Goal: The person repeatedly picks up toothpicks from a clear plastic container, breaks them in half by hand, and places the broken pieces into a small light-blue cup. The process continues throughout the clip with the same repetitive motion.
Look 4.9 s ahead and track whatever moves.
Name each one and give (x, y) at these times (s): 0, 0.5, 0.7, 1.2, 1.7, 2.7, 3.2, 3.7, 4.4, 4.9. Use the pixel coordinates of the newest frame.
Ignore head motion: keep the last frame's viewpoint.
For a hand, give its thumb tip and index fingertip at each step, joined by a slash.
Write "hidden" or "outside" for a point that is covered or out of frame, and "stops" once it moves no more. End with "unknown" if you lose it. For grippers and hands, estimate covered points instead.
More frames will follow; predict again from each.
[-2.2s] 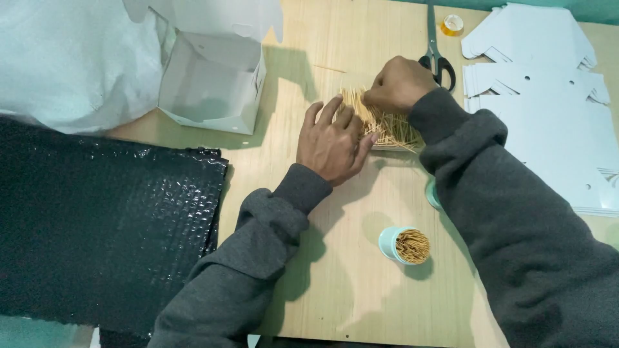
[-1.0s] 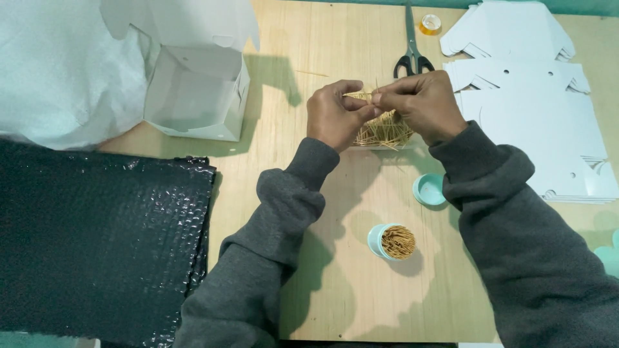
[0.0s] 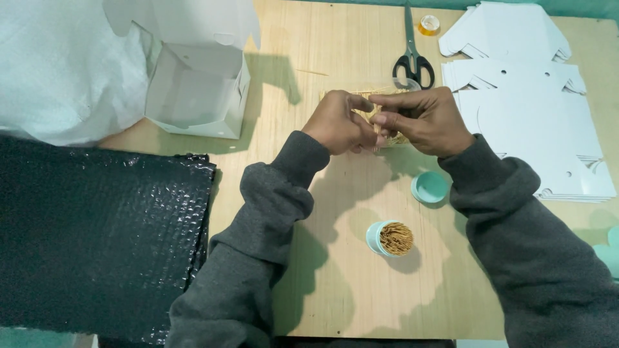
small bunch of toothpicks: (375, 122) (399, 202) hidden hidden hidden hidden hidden hidden hidden hidden
small bunch of toothpicks: hidden hidden hidden hidden hidden (360, 97) (361, 95) (361, 98) (364, 109) (404, 186)
left hand: (380, 144)/(369, 111) (395, 211)/(403, 170) (400, 247)/(399, 196) (381, 201)/(366, 160) (332, 118)/(331, 90) (371, 112)/(355, 83) (365, 113)/(349, 86) (364, 116)/(353, 91) (371, 127)/(359, 98) (410, 193)/(405, 148)
right hand: (377, 119)/(373, 96) (402, 198)/(399, 186) (398, 221)/(395, 216) (398, 174)/(396, 166) (344, 99)/(357, 113) (358, 96)/(357, 74) (363, 90)/(367, 74) (362, 95)/(363, 83) (366, 104)/(366, 82) (403, 175)/(402, 158)

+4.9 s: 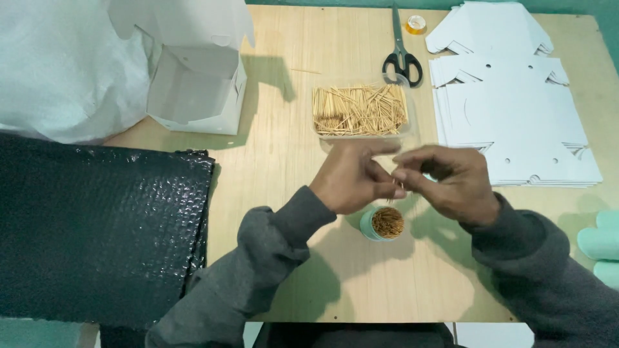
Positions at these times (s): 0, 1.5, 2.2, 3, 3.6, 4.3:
small bunch of toothpicks: hidden hidden (353, 98) (355, 113) (383, 211) hidden
left hand: (403, 193)/(398, 150) (331, 118)/(326, 98) (361, 112)/(342, 97) (363, 128)/(351, 108) (392, 245)/(383, 203) (325, 121)/(316, 89)
right hand: (396, 176)/(394, 160) (334, 96)/(343, 104) (352, 97)/(353, 76) (353, 113)/(351, 94) (385, 221)/(384, 212) (335, 104)/(347, 117)

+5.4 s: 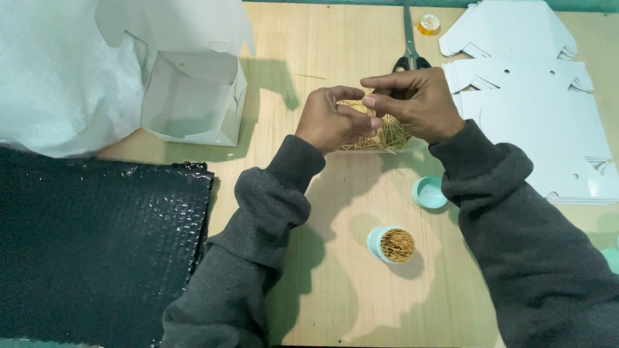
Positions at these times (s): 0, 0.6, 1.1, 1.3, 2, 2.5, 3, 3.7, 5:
small bunch of toothpicks: (368, 106) (370, 110) (369, 109) (372, 118) hidden hidden hidden hidden hidden
left hand: (376, 126)/(360, 98) (373, 127)/(356, 99) (372, 126)/(356, 99) (374, 134)/(360, 104) (408, 254)/(399, 201) (415, 289)/(391, 203) (337, 136)/(336, 112) (368, 106)/(350, 97) (374, 122)/(358, 95)
right hand: (361, 102)/(363, 77) (364, 99)/(372, 91) (382, 90)/(382, 91) (370, 103)/(367, 90) (402, 218)/(398, 215) (417, 258)/(407, 229) (342, 110)/(352, 119) (365, 111)/(369, 107) (367, 100)/(365, 91)

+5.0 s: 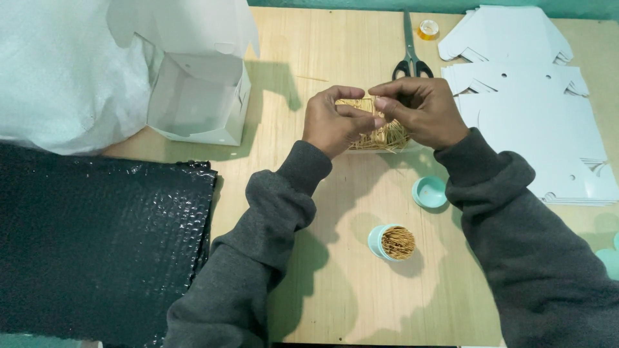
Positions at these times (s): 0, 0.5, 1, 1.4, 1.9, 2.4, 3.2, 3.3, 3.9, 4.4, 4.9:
small bunch of toothpicks: (373, 109) (398, 203) hidden hidden hidden hidden hidden hidden hidden hidden hidden
small bunch of toothpicks: hidden hidden hidden hidden hidden (354, 95) (363, 97) (361, 95) (357, 94) (361, 93) (369, 98)
left hand: (379, 124)/(363, 97) (394, 209)/(396, 180) (399, 245)/(392, 213) (407, 273)/(392, 223) (347, 133)/(342, 128) (344, 102)/(344, 106) (363, 90)/(355, 89) (363, 91)/(354, 83) (363, 85)/(350, 64) (372, 92)/(363, 81) (369, 101)/(352, 79)
right hand: (372, 102)/(370, 93) (401, 199)/(400, 185) (394, 234)/(391, 226) (404, 180)/(398, 177) (338, 106)/(360, 118) (347, 101)/(354, 103) (361, 109)/(365, 101) (362, 98)/(363, 93) (363, 120)/(363, 83) (376, 88)/(376, 90) (376, 91)/(376, 94)

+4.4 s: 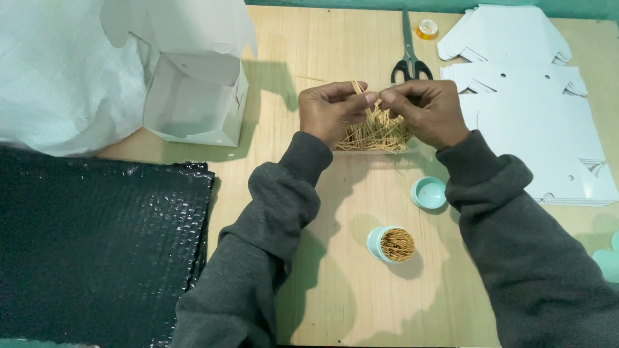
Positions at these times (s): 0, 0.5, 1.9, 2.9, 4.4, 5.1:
small bunch of toothpicks: hidden hidden hidden (365, 108) (397, 222) hidden
left hand: (374, 97)/(365, 85) (372, 105)/(354, 82) (416, 291)/(397, 218) (378, 126)/(358, 97) (400, 224)/(399, 229) (404, 276)/(387, 225)
right hand: (379, 93)/(379, 94) (379, 95)/(379, 98) (422, 272)/(413, 225) (360, 116)/(359, 113) (395, 211)/(390, 201) (401, 271)/(390, 244)

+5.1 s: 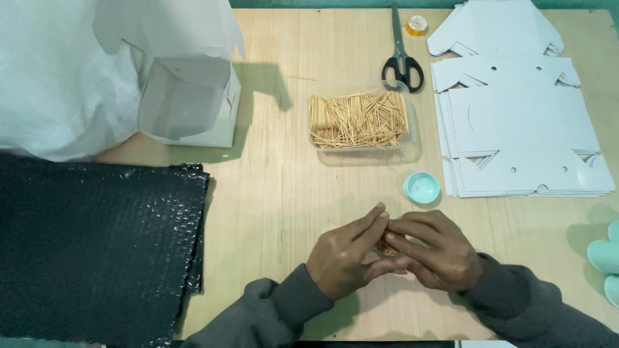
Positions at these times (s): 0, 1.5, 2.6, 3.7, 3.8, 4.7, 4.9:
small bunch of toothpicks: hidden (366, 94) (377, 111) (390, 207) hidden hidden hidden
left hand: (405, 267)/(386, 216) (374, 87)/(370, 89) (385, 114)/(381, 112) (391, 206)/(397, 202) (389, 215)/(390, 211) (383, 238)/(384, 214) (389, 245)/(386, 217)
right hand: (402, 262)/(390, 235) (367, 101)/(365, 108) (373, 95)/(378, 99) (391, 199)/(383, 201) (387, 211)/(383, 213) (386, 265)/(388, 230) (395, 280)/(391, 227)

